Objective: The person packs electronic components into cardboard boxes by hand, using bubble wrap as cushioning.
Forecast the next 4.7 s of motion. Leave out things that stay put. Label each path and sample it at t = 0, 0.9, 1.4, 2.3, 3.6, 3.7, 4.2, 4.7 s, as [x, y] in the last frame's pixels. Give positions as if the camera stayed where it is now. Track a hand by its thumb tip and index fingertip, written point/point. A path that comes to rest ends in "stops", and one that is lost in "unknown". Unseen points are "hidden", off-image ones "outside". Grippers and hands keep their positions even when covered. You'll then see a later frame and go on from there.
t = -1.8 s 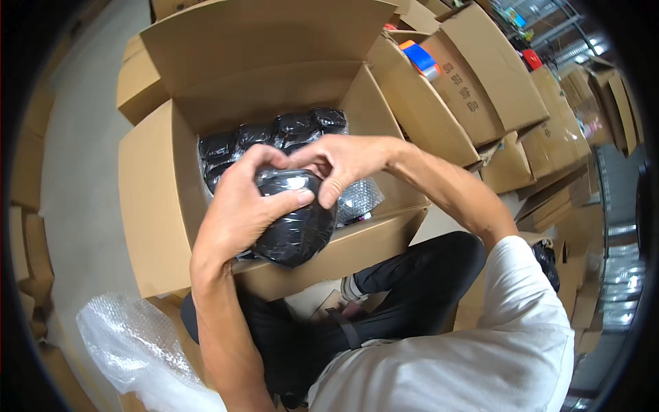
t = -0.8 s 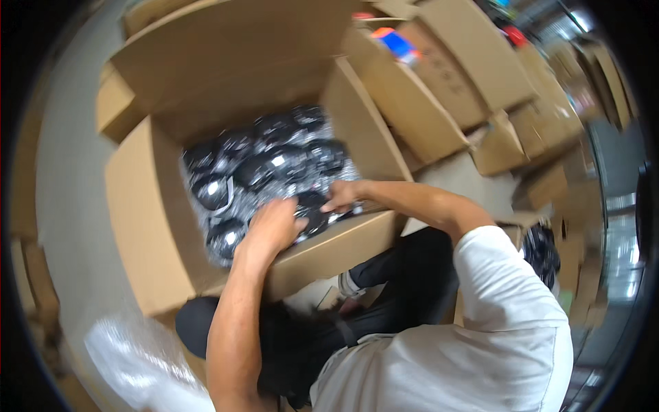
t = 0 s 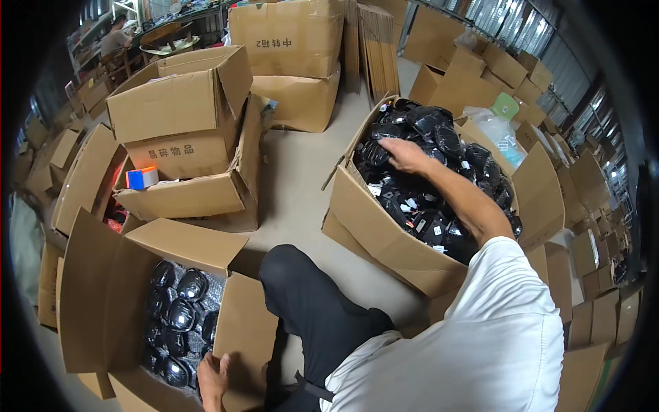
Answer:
black plastic-wrapped component: [379, 151] [146, 339] [228, 286] [216, 307] [216, 307] [216, 307] [216, 307] hidden
bubble wrap sheet: outside outside outside outside [156, 367] [163, 361] [184, 339] [191, 315]
left hand: [226, 359]/[217, 361] [126, 342]/[130, 330] [141, 344]/[134, 341] outside [172, 404]/[147, 411] [168, 389]/[141, 392] [206, 370]/[179, 364] [265, 331]/[234, 301]
right hand: [390, 157]/[380, 141] [147, 347]/[132, 310] [213, 292]/[219, 280] [205, 313]/[190, 299] [122, 279]/[127, 278] [134, 268]/[139, 266] [179, 269]/[180, 267] [220, 298]/[214, 289]

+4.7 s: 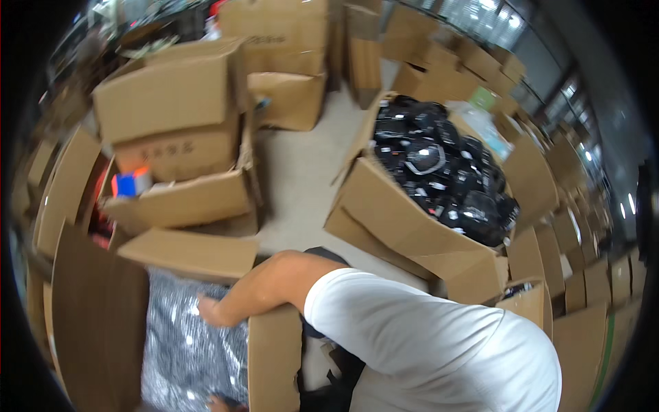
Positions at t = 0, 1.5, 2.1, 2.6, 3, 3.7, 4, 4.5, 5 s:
bubble wrap sheet: [194, 345] [182, 362] stops
black plastic-wrapped component: hidden [399, 171] [461, 194] [260, 330] [254, 350] [249, 372] [254, 371] [377, 382] outside
black plastic-wrapped component: hidden hidden hidden hidden hidden [393, 171] [395, 163] [354, 271] [156, 409]
left hand: [280, 347]/[240, 323] [216, 404]/[196, 395] [360, 243]/[358, 219] [241, 343]/[204, 335] [231, 356]/[198, 351] [230, 375]/[198, 371] [234, 372]/[198, 365] [355, 356]/[336, 328] outside
right hand: [220, 321]/[212, 313] [385, 174]/[381, 156] [368, 161]/[356, 170] [397, 194]/[377, 169] [411, 170]/[408, 155] [386, 144]/[398, 133] [385, 170]/[395, 145] [378, 270]/[329, 271] [158, 388]/[130, 363]

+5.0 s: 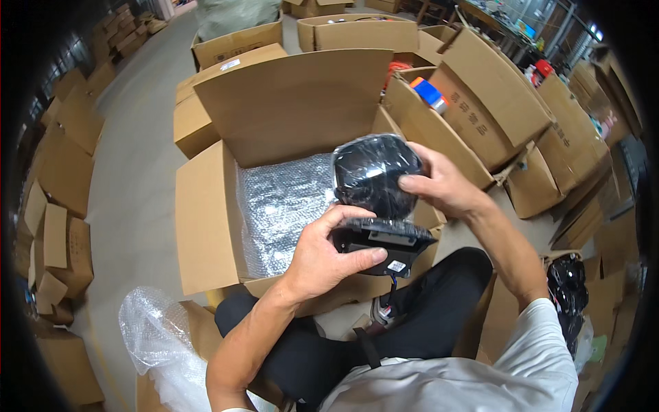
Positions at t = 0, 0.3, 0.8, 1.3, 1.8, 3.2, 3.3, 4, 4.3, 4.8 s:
black plastic-wrapped component: [381, 245] [307, 217] [274, 202] [270, 192] [299, 169] stops
black plastic-wrapped component: [375, 175] [277, 173] [262, 181] [258, 178] stops
black plastic-wrapped component: hidden hidden hidden hidden hidden [538, 271] [520, 270] [479, 281] [480, 279] [358, 232]
black plastic-wrapped component: hidden hidden hidden hidden hidden hidden hidden [551, 254] [512, 243] [349, 161]
left hand: [383, 253]/[372, 217] [307, 208]/[304, 202] [266, 201]/[267, 198] [273, 193]/[273, 195] [321, 192]/[307, 189] [528, 275]/[520, 266] [521, 262]/[514, 247] [468, 306]/[472, 248] [467, 306]/[479, 264] [362, 226]/[363, 216]
right hand: [402, 177]/[382, 146] [286, 157]/[280, 160] [267, 176]/[279, 183] [287, 225]/[272, 192] [311, 165]/[312, 164] [564, 275]/[565, 257] [566, 258]/[556, 252] [555, 275]/[557, 250] [505, 262]/[487, 223] [357, 145]/[350, 153]

